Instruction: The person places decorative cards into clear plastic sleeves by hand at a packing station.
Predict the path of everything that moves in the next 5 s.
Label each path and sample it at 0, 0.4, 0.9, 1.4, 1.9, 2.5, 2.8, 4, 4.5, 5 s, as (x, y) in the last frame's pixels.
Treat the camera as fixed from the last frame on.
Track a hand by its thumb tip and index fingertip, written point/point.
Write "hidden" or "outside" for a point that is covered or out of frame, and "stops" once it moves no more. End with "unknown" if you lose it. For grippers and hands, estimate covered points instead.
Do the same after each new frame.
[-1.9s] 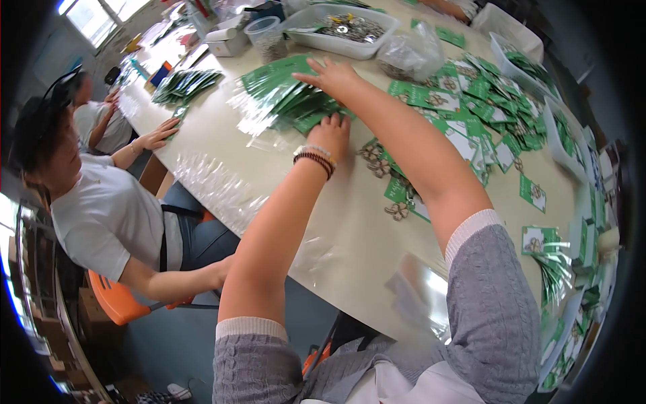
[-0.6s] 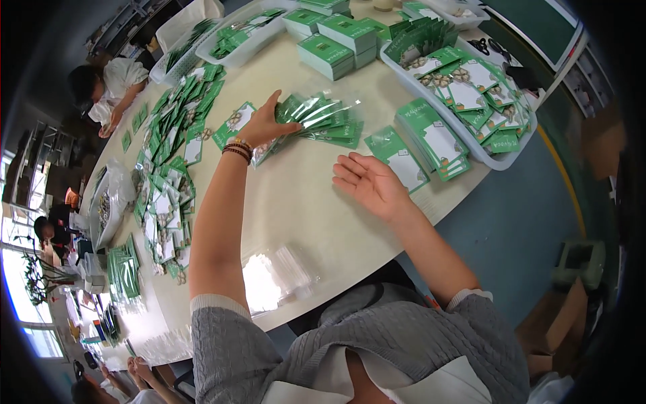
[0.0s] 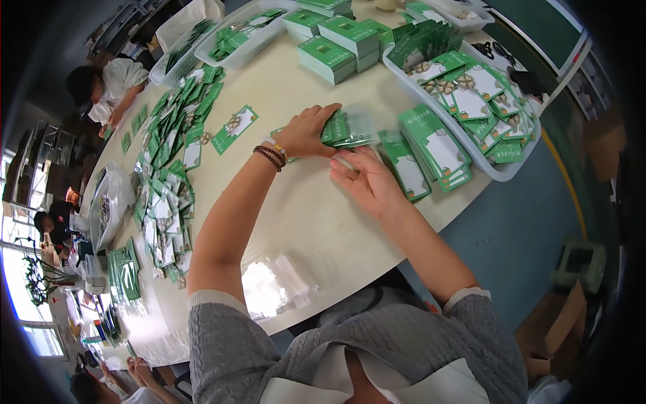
bundle of sleeved green cards: (331, 131) (301, 122) (134, 235) (98, 284) (116, 275) stops
pile of clover keychain cards: (165, 222) (165, 222) (165, 222) (165, 222) (165, 222) (165, 222) (165, 222) (199, 213) (225, 196) (229, 192)
left hand: (334, 155)/(339, 105) (320, 158)/(279, 97) (200, 307)/(158, 300) (239, 315)/(220, 303) (240, 317)/(219, 301) (239, 311)/(212, 300) (232, 312)/(212, 303) (252, 304)/(221, 296) (258, 293)/(227, 283) (267, 289)/(235, 279)
right hand: (353, 151)/(348, 146) (296, 143)/(298, 129) (126, 222)/(131, 218) (97, 274)/(93, 277) (105, 280)/(96, 271) (139, 244)/(130, 224) (178, 231)/(174, 218) (155, 223)/(155, 203) (183, 192)/(183, 170) (181, 276)/(171, 258)

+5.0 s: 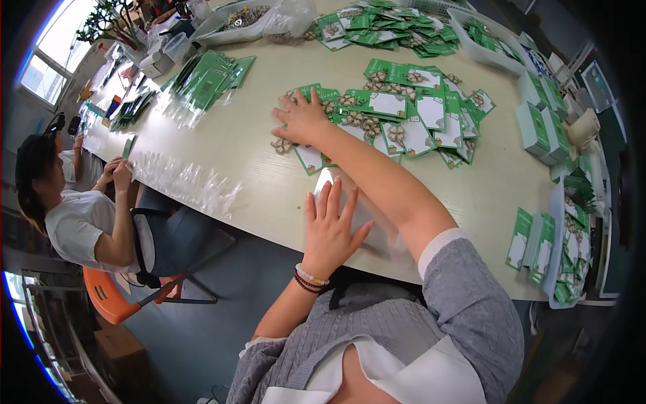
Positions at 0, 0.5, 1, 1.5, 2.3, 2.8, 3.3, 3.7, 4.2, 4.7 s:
pile of clover keychain cards: (389, 119) (422, 112) (416, 120) (424, 137) stops
green clover keychain card: (478, 104) (478, 104) (478, 104) (475, 146) (460, 216) (453, 219) (474, 233) (459, 224) (420, 245) (412, 238)
left hand: (368, 223)/(353, 188) (366, 221)/(350, 187) (370, 248)/(377, 221) (383, 234)/(391, 208) (384, 238)/(392, 218) (381, 241)/(394, 225) (394, 227)/(398, 214) (396, 218)/(396, 196) (396, 223)/(398, 198) (399, 237)/(407, 208)
right hand: (275, 132)/(278, 109) (342, 111)/(347, 89) (411, 96)/(405, 73) (461, 88)/(468, 91) (491, 225)/(491, 217) (484, 227)/(477, 216) (502, 240)/(498, 212) (484, 247)/(491, 217) (439, 264)/(447, 231) (435, 249)/(434, 218)

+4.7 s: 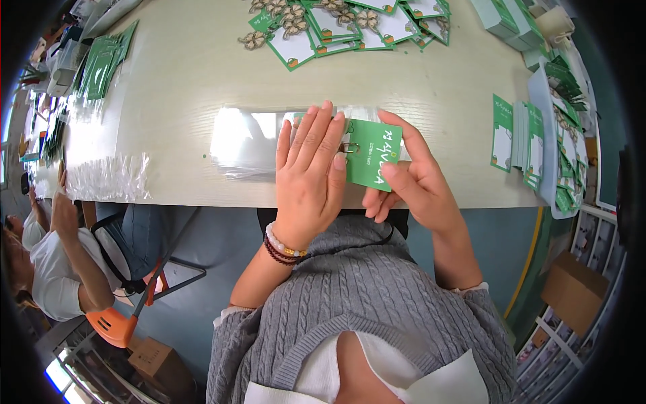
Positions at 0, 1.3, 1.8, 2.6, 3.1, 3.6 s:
green clover keychain card: (358, 151) (459, 40) (430, 79) (413, 76) stops
clear plastic sleeve: (293, 141) (470, 41) (443, 79) (421, 76) stops
green clover keychain card: hidden hidden hidden (376, 2) (403, 27) (429, 96)
left hand: (335, 155)/(337, 114) (380, 196)/(380, 136) (365, 189)/(362, 131) (349, 185)/(347, 141) (324, 183)/(340, 157) (308, 139)/(319, 127)
right hand: (390, 162)/(380, 120) (516, 38)/(508, 47) (489, 69)/(487, 77) outside outside/(425, 2) (473, 112)/(458, 70)

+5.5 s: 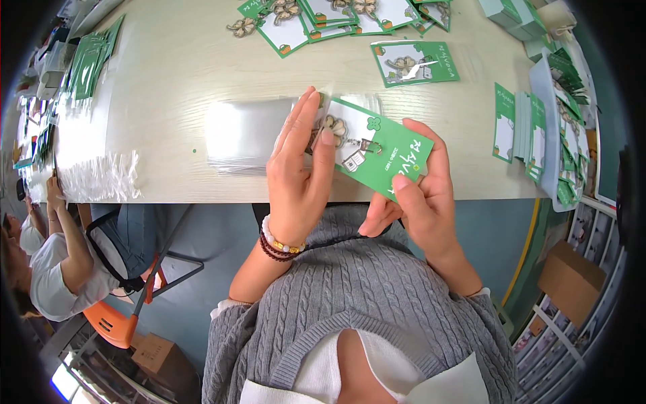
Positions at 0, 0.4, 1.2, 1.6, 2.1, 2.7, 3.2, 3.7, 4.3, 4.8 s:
green clover keychain card: (376, 147) (356, 140) (452, 3) (425, 54) (408, 58) stops
clear plastic sleeve: (288, 133) (296, 131) (466, 19) (439, 53) (420, 58) stops
green clover keychain card: hidden hidden hidden hidden outside outside (431, 138) (403, 126) (401, 128) (379, 154)
left hand: (323, 132)/(319, 99) (340, 146)/(339, 109) (401, 198)/(409, 143) (376, 190)/(385, 140) (367, 187)/(364, 147) (328, 171)/(337, 143) (331, 147)/(323, 145) (349, 144)/(339, 114) (335, 146)/(333, 110) (352, 158)/(357, 121)
right hand: (401, 174)/(406, 121) (387, 160)/(380, 114) (503, 63)/(489, 48) (473, 39)/(466, 38) outside outside (474, 134)/(461, 117) (437, 159)/(438, 118) (427, 163)/(431, 125) (412, 168)/(406, 127)

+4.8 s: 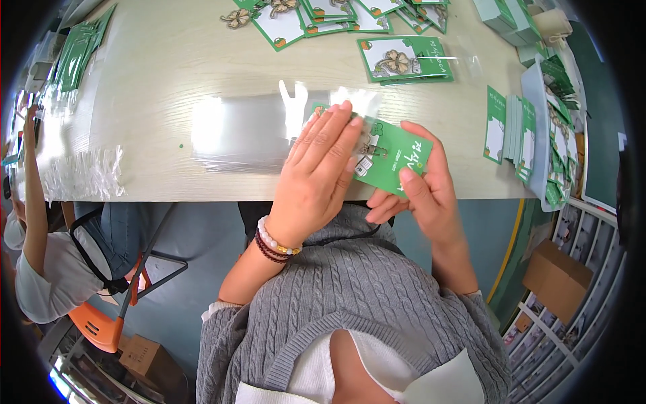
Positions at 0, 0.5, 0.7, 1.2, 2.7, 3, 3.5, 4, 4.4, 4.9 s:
green clover keychain card: (373, 151) (334, 136) (383, 123) (418, 132) hidden (440, 78) (401, 50) stops
clear plastic sleeve: (288, 129) (314, 129) (331, 116) (407, 126) hidden (450, 80) (414, 49) stops
clear plastic sleeve: hidden hidden hidden (251, 119) (251, 119) (251, 119) (251, 119) (260, 119) (253, 123) (267, 128)
left hand: (346, 156)/(353, 118) (368, 177)/(376, 133) (365, 183)/(328, 110) (418, 180)/(430, 122) (438, 217)/(477, 209) (413, 201)/(447, 180) (411, 133)/(399, 77) (374, 166)/(364, 110) (315, 174)/(314, 129) (289, 161)/(295, 128)
right hand: (407, 167)/(401, 125) (381, 150)/(374, 110) (426, 133)/(411, 100) (453, 151)/(437, 122) (587, 143)/(590, 121) (492, 76)/(475, 69) (442, 52)/(457, 58) outside outside outside

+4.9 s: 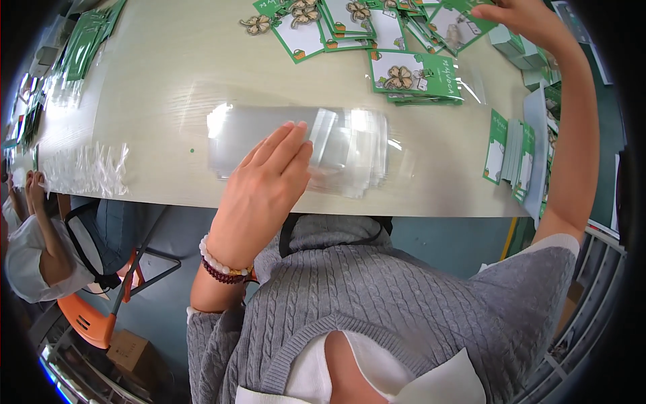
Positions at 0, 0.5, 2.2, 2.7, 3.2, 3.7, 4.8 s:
green clover keychain card: (459, 22) (439, 137) (495, 116) (404, 72) (384, 67) stops
clear plastic sleeve: (278, 139) (277, 136) (509, 96) (421, 70) (411, 71) stops
green clover keychain card: hidden hidden hidden (343, 15) (343, 15) (345, 27) (432, 86)
left hand: (300, 175)/(307, 144) (309, 136)/(307, 112) (399, 222)/(433, 194) (379, 207)/(401, 170) (360, 201)/(359, 158) (359, 201)/(359, 157) (348, 145)/(339, 83)
right hand: (476, 17)/(483, 15) (471, 112)/(455, 79) (497, 121)/(500, 95) (459, 48)/(452, 50) (345, 3)/outside (355, 2)/outside (489, 63)/(480, 57)

